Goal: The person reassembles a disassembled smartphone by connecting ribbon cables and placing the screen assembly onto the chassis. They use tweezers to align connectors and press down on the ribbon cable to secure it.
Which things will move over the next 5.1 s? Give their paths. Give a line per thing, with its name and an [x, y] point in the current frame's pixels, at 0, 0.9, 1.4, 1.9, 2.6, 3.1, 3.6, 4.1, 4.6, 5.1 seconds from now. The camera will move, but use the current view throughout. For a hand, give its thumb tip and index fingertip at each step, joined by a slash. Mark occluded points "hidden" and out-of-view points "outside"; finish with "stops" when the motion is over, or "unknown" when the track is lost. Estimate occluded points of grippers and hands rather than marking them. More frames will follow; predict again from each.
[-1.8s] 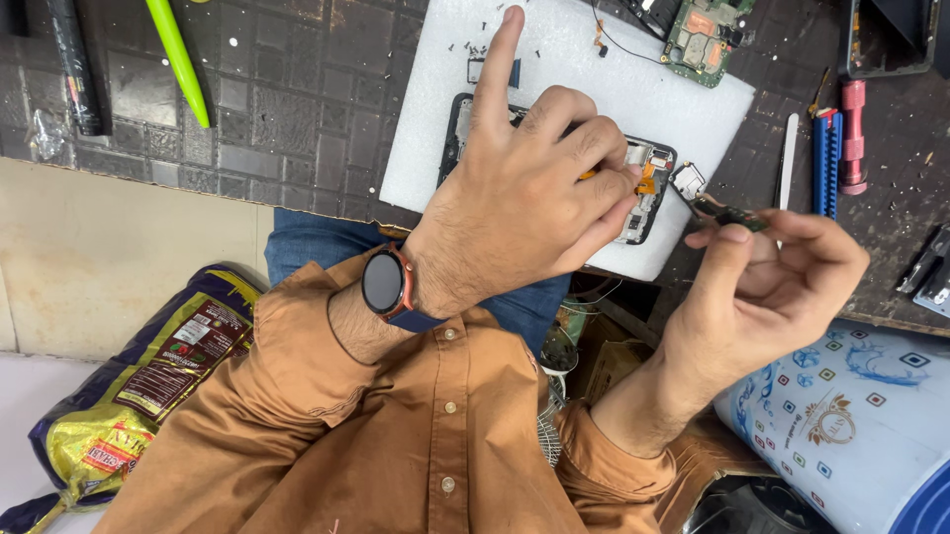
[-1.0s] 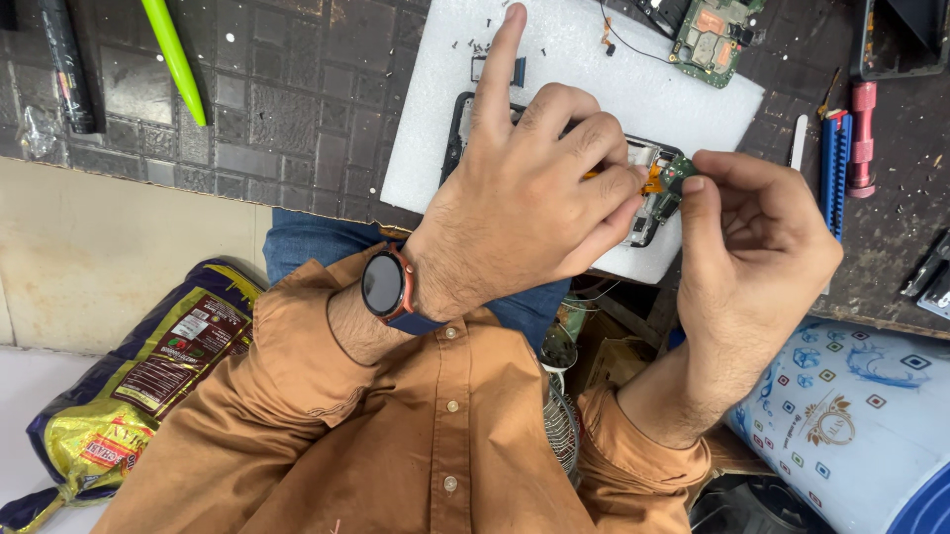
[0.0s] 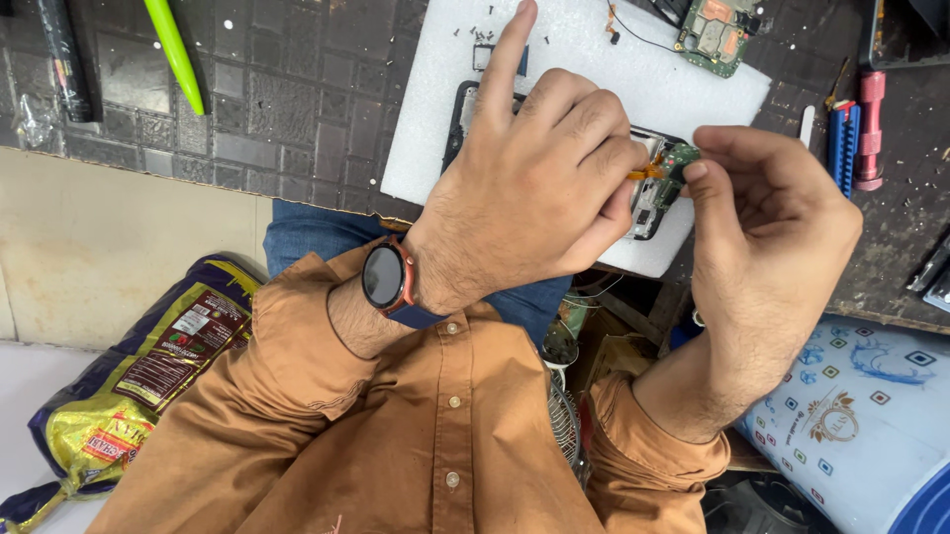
orange ribbon cable: [646, 172] [646, 180] [651, 185] [650, 187] [613, 167] [648, 186] [646, 181] [619, 162] [630, 155] [629, 158]
left hand: [615, 181]/[615, 156] [620, 195]/[627, 147] [627, 203]/[648, 151] [627, 202]/[659, 140] [627, 203]/[643, 156] [620, 197]/[639, 157] [626, 195]/[635, 152] [638, 192]/[629, 176] [633, 189]/[627, 166] [629, 206]/[621, 183]
right hand: [699, 155]/[710, 133] [691, 207]/[702, 201] [652, 215]/[679, 208] [654, 210]/[671, 213] [631, 240]/[656, 215] [611, 250]/[661, 199] [612, 248]/[674, 186] [612, 242]/[678, 207] [612, 233]/[669, 192] [614, 238]/[669, 195]

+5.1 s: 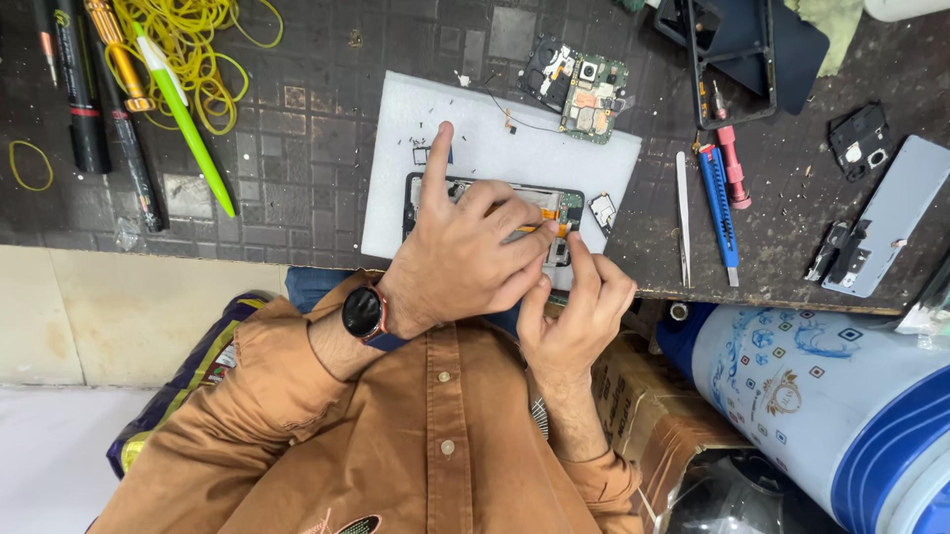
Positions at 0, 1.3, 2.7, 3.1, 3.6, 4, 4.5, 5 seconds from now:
orange ribbon cable: [546, 217] [535, 226] [509, 215] stops
tiny black component with flex tail: [511, 126] [511, 126] [511, 126] [511, 126] [515, 184] [518, 234] [523, 302] [527, 314]
left hand: [541, 256]/[535, 240] [543, 259]/[559, 226] [501, 173]/[491, 141] [520, 146]/[509, 120] [520, 136]/[511, 124] [502, 276]/[499, 258] [497, 314]/[508, 297] [506, 329]/[517, 310]
right hand: [544, 276]/[577, 242] [547, 278]/[586, 247] [543, 276]/[581, 250] [545, 276]/[580, 249] [546, 275]/[577, 250] [557, 307]/[611, 293] [509, 301]/[538, 288] [518, 310]/[541, 308]

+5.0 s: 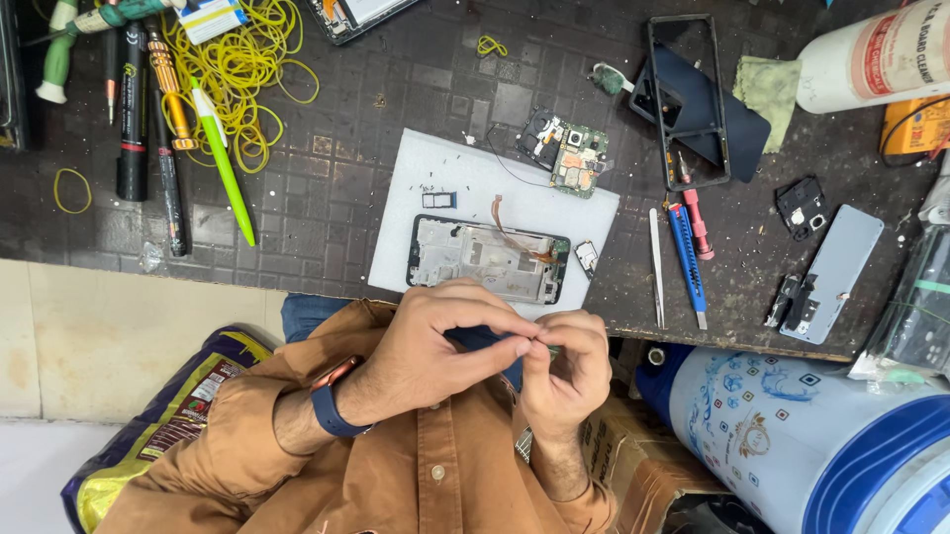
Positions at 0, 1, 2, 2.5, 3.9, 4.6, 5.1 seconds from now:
tiny black component with flex tail: [534, 338] [510, 293] [511, 296] hidden hidden hidden [511, 346]
pale green cloth: [766, 95] [766, 95] [817, 215] [536, 330] [530, 371] [519, 366] [530, 342]
left hand: [520, 348]/[531, 331] [501, 305]/[522, 279] [505, 306]/[521, 278] [509, 324]/[523, 303] [509, 366]/[522, 352] [504, 360]/[508, 351] [499, 351]/[503, 340]
right hand: [526, 335]/[545, 334] [787, 158]/[788, 147] [775, 245]/[838, 258] [536, 334]/[555, 326] [528, 355]/[527, 350] [517, 352]/[520, 347] [542, 334]/[545, 333]

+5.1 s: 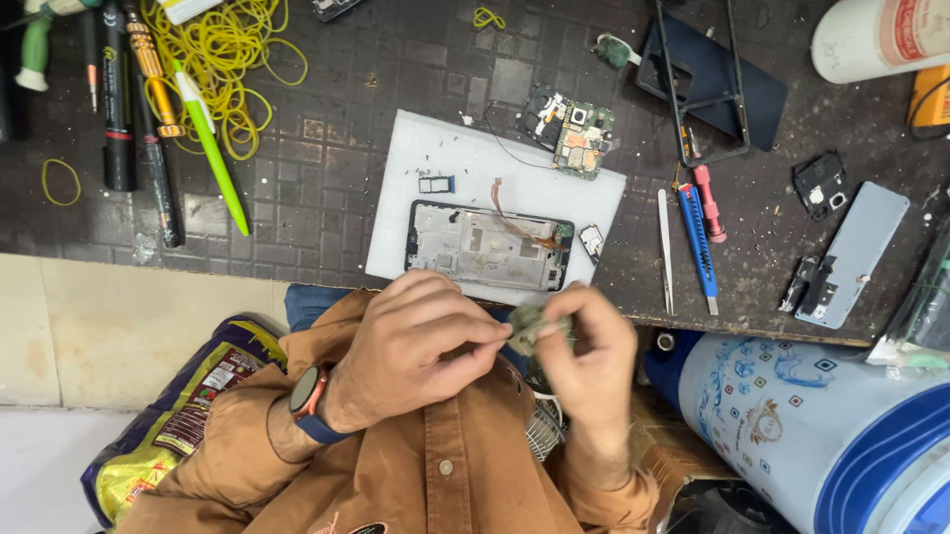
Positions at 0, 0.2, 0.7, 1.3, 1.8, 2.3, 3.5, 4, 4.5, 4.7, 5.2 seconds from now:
orange ribbon cable: [515, 228] [515, 228] [515, 228] [515, 228] [515, 228] hidden [544, 237] [548, 240] [541, 244] [541, 247] [527, 238]
tiny black component with flex tail: [508, 335] [502, 328] [489, 311] [511, 332] [544, 338] hidden hidden hidden hidden hidden hidden
pale green cloth: [530, 329] [624, 257] [701, 16] [701, 16] hidden hidden hidden hidden hidden hidden hidden
left hand: [495, 341]/[498, 330] [484, 339]/[489, 324] [478, 323]/[483, 308] [500, 340]/[505, 328] [528, 316]/[529, 264] [561, 282]/[559, 233] [530, 236]/[533, 227] [524, 242]/[530, 232] [512, 243]/[518, 251] [510, 237]/[514, 248] [516, 246]/[529, 253]
right hand: [542, 321]/[545, 320] [644, 235]/[645, 235] [559, 272]/[570, 248] [508, 341]/[521, 322] [546, 337]/[553, 333] [562, 332]/[567, 329] [571, 295]/[584, 286] [588, 297]/[606, 297] [601, 288]/[585, 249] [587, 284]/[567, 239] [585, 285]/[568, 237]

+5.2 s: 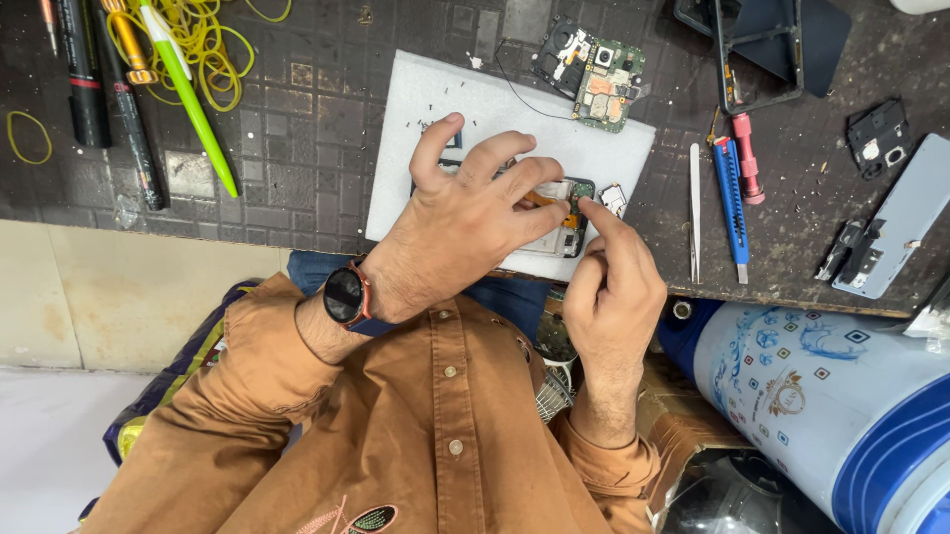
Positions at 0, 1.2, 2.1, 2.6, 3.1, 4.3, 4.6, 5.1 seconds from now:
orange ribbon cable: [543, 200] [546, 193] [546, 188] [564, 197] [581, 207] [565, 193] [560, 190] [569, 191]
left hand: [530, 209]/[545, 218] [550, 219]/[583, 190] [555, 212]/[571, 201] [550, 201]/[568, 195] [563, 212]/[569, 196] [564, 206]/[572, 196] [559, 210]/[580, 203] [569, 208]/[577, 204]
right hand: [605, 255]/[590, 201] [571, 266]/[589, 200] [572, 274]/[589, 204] [575, 277]/[583, 211] [569, 295]/[560, 243] [576, 285]/[587, 222] [600, 278]/[598, 216] [602, 280]/[606, 219]

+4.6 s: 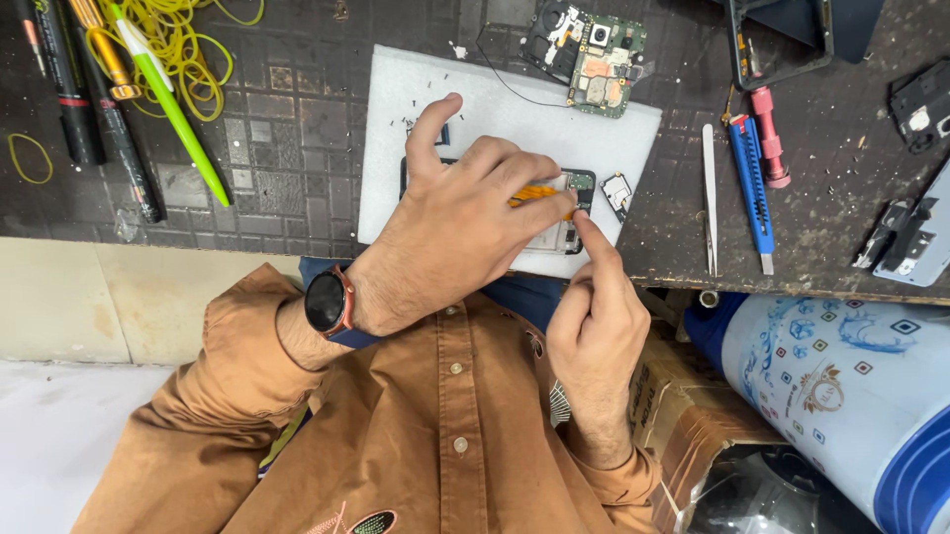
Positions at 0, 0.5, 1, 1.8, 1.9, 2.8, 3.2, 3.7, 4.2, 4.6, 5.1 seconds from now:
orange ribbon cable: [537, 193] [548, 194] [561, 210] [565, 194] [566, 195] [563, 199] [565, 197] [562, 199] [561, 200] stops
tiny black component with flex tail: hidden hidden hidden [586, 243] [579, 237] [567, 216] [585, 221] [581, 199] [572, 209] [565, 210] [561, 210]
right hand: [593, 281]/[587, 216] [595, 284]/[596, 219] [594, 281]/[608, 240] [586, 246]/[598, 244] [581, 241]/[592, 237] [561, 216]/[581, 219] [579, 223]/[595, 214] [582, 209]/[596, 203] [583, 213]/[592, 206] [573, 204]/[590, 202] [569, 206]/[586, 202]

